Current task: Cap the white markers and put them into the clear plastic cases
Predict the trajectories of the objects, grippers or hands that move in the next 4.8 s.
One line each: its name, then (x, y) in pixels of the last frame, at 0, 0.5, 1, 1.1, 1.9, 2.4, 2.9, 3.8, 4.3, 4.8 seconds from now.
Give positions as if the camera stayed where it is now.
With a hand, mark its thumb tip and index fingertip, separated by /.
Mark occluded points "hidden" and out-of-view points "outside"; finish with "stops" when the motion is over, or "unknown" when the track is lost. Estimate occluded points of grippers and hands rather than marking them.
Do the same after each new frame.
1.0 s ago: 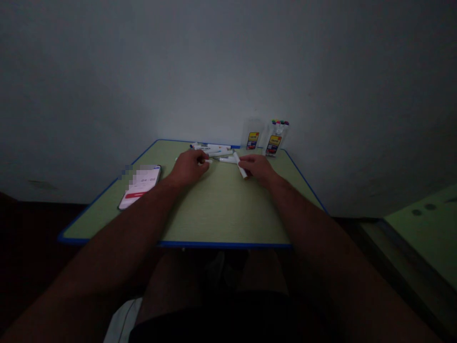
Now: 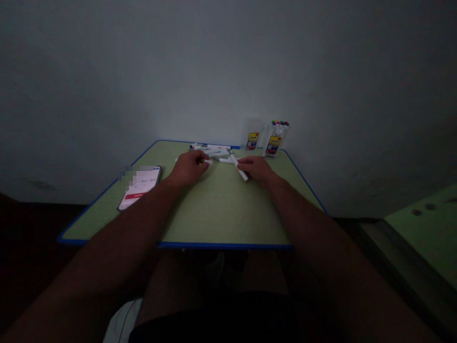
white marker: (240, 168) (238, 168) (236, 169) (236, 170) (233, 171) (232, 172) stops
white marker cap: (208, 161) (206, 161) (206, 160) (207, 160) (212, 165) (214, 166) stops
left hand: (206, 164)/(208, 161) (205, 163)/(208, 160) (205, 163)/(207, 159) (205, 163)/(207, 159) (210, 168)/(213, 164) (212, 168)/(215, 165) (212, 170)/(215, 167) (222, 172)/(221, 166) stops
right hand: (237, 167)/(235, 163) (238, 169)/(235, 164) (237, 171)/(233, 168) (236, 172)/(232, 169) stops

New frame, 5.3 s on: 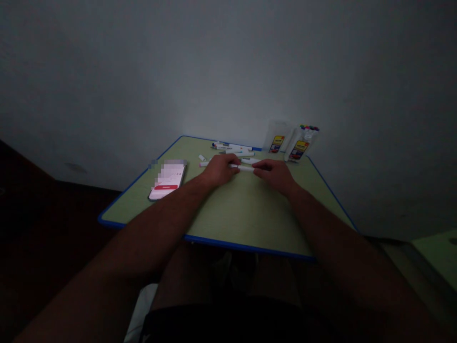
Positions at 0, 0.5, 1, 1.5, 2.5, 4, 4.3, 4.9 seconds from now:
left hand: (237, 170)/(238, 167) (232, 170)/(233, 167) (232, 169)/(233, 165) (233, 166)/(234, 161) (237, 165)/(233, 163) (237, 167)/(235, 159) (245, 167)/(242, 158) (241, 163)/(240, 158)
right hand: (253, 171)/(251, 167) (253, 168)/(256, 160) (257, 163)/(258, 158) (262, 163)/(263, 162) (262, 165)/(266, 164) (263, 165)/(264, 165) (258, 170)/(256, 167) (256, 166)/(255, 163)

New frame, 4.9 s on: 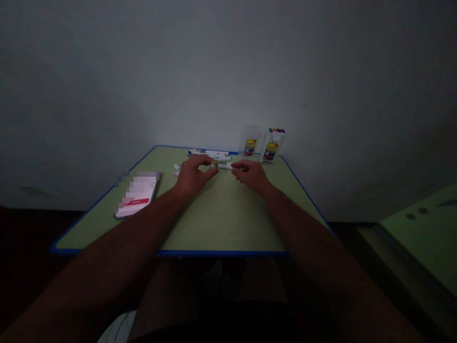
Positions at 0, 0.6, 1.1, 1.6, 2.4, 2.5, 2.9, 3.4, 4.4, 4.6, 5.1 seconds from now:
white marker: (224, 167) (216, 172) (224, 166) (258, 144) (288, 122) (285, 125) hidden hidden hidden hidden hidden
left hand: (216, 169)/(214, 164) (218, 176)/(219, 171) (215, 173)/(216, 167) (215, 176)/(217, 169) (218, 183)/(220, 179) stops
right hand: (231, 170)/(230, 167) (225, 174)/(226, 168) (239, 162)/(242, 162) (277, 137)/(280, 138) (307, 103)/(311, 99) (300, 105)/(303, 103) unknown

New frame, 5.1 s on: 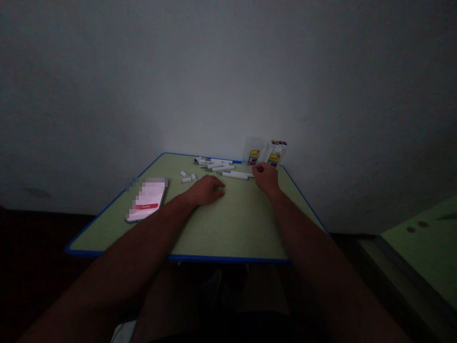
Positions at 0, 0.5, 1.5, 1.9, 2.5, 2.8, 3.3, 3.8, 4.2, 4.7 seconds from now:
white marker cap with green end: hidden hidden hidden hidden hidden (196, 171) (212, 174) stops
left hand: (224, 192)/(225, 187) (201, 171)/(201, 167) (196, 180)/(200, 176) (196, 181)/(198, 177) (197, 181)/(194, 180) (197, 177)/(195, 176) (210, 177)/(209, 173) (213, 177)/(212, 173) stops
right hand: (254, 168)/(252, 169) (250, 177)/(244, 173) (247, 183)/(241, 179) (245, 184)/(241, 179) (242, 185)/(240, 179) (244, 185)/(240, 179) (242, 180)/(239, 176) stops

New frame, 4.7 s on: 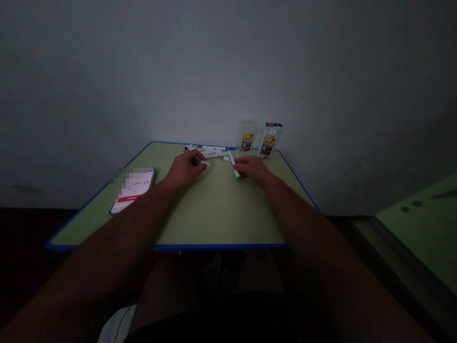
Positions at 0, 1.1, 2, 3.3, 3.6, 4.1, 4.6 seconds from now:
white marker with green tip: (233, 165) (235, 166) (234, 167) (228, 171) (228, 171) (230, 171) (223, 166)
left hand: (206, 165)/(204, 162) (204, 167)/(204, 162) (201, 164)/(200, 159) (207, 170)/(207, 164) (208, 171)/(207, 165) (215, 172)/(213, 167) (208, 169)/(207, 165)

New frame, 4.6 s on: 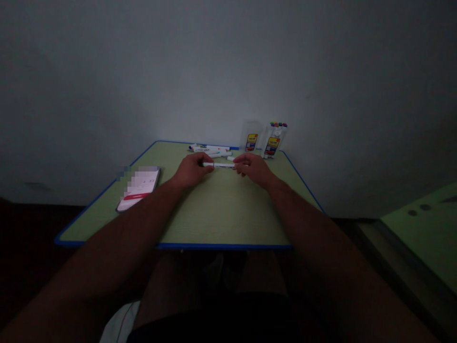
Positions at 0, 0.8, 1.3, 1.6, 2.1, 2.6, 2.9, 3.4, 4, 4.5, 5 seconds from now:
white marker with green tip: (227, 166) (229, 163) (230, 163) (231, 164) (231, 165) (233, 163) (231, 163) (227, 161) (226, 161) (225, 162) (214, 163)
white marker cap with green end: (208, 165) (206, 164) (208, 165) (210, 166) (209, 167) (211, 164) (214, 163) (205, 162) (205, 163) (209, 158) (224, 161)
left hand: (212, 169)/(211, 165) (211, 168)/(210, 165) (213, 168)/(211, 164) (215, 170)/(212, 167) (216, 170)/(212, 169) (218, 166)/(214, 164) (222, 169)/(219, 160) (215, 167)/(213, 161) (213, 167)/(211, 160) (222, 166)/(219, 158) (217, 167)/(217, 161)

